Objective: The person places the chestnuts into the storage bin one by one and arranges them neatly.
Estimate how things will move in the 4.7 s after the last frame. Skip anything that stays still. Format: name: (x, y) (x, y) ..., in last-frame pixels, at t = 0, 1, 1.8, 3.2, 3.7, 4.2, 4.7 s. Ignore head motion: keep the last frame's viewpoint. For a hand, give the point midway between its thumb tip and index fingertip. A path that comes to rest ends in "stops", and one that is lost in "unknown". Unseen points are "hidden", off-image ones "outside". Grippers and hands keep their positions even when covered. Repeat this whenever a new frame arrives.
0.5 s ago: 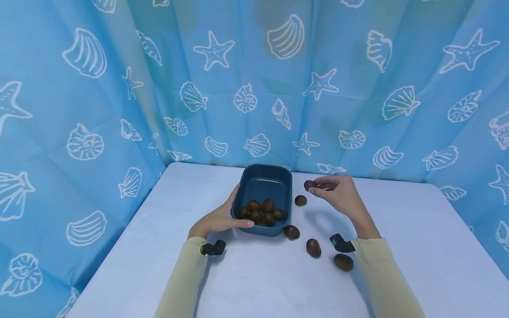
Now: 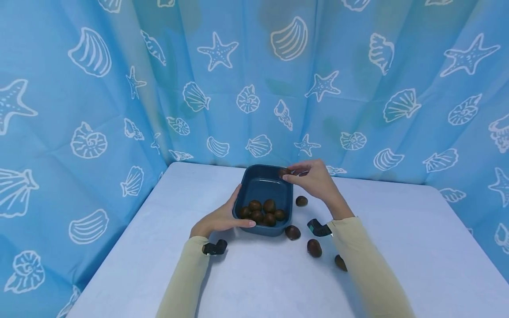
brown chestnut: (285, 173) (254, 183) (250, 196) stops
right hand: (287, 173) (257, 184) (254, 195) (301, 182) (305, 188) (304, 195) (302, 199)

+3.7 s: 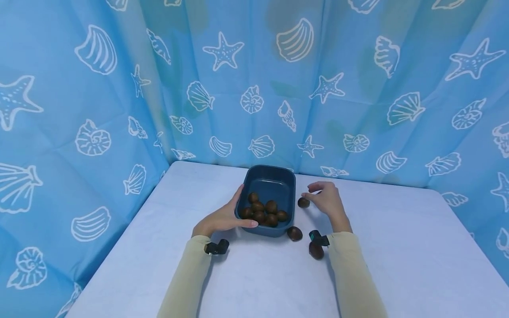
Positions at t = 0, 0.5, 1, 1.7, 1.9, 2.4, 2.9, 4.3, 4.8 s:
brown chestnut: (303, 202) (303, 202) (303, 202) (302, 200) (302, 195) (301, 187) (294, 188) (282, 197) (281, 201)
right hand: (308, 189) (307, 196) (304, 200) (303, 199) (303, 194) (302, 187) (295, 186) (282, 196) (282, 200)

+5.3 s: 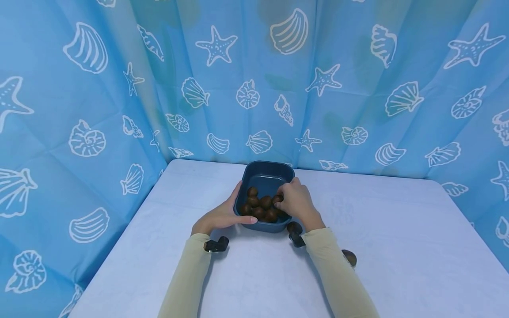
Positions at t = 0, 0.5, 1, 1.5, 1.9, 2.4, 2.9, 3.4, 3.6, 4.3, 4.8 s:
brown chestnut: (349, 258) (349, 258) (349, 258) (349, 258) (349, 258) (346, 258) (347, 257) (348, 240) (345, 230) (319, 193) (305, 182)
right hand: (279, 198) (277, 195) (297, 177) (329, 190) (347, 220) (342, 252) (346, 255) (346, 240) (343, 229) (320, 193) (307, 181)

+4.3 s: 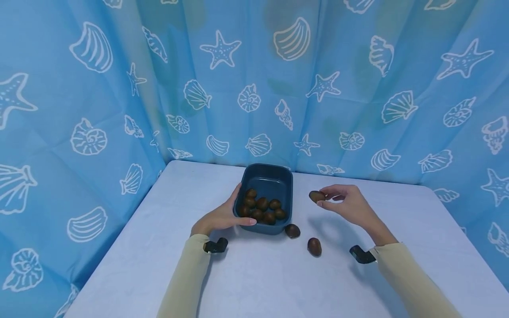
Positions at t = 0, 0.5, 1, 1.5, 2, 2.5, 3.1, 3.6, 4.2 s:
brown chestnut: (317, 196) (303, 185) (287, 183) (275, 183) (271, 189) (269, 194) stops
right hand: (319, 196) (305, 184) (290, 181) (277, 182) (273, 188) (272, 191) (275, 186) (306, 197) (316, 219)

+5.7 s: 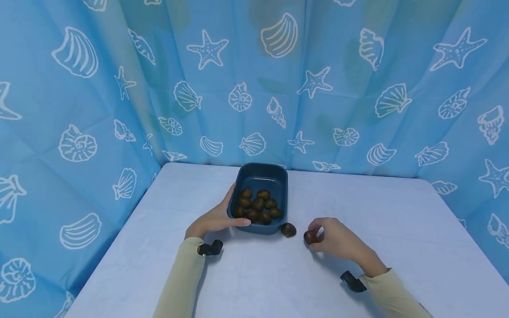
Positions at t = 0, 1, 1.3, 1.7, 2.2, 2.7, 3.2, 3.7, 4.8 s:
brown chestnut: (310, 237) (314, 206) (307, 194) (301, 183) (292, 179) (283, 180) (277, 184) (276, 188) (277, 192)
right hand: (311, 238) (315, 206) (308, 193) (302, 183) (293, 179) (283, 181) (278, 186) (277, 191) (278, 191)

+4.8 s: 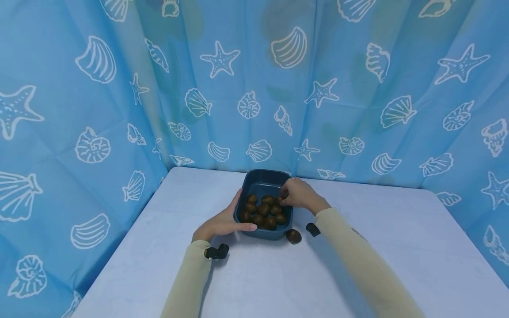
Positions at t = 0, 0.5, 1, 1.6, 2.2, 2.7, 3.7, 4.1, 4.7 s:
brown chestnut: (293, 236) (293, 236) (293, 236) (293, 236) (294, 235) (299, 229) (304, 191) (299, 179) (287, 179)
right hand: (284, 197) (299, 193) (304, 212) (297, 231) (294, 235) (300, 230) (305, 192) (300, 180) (286, 179)

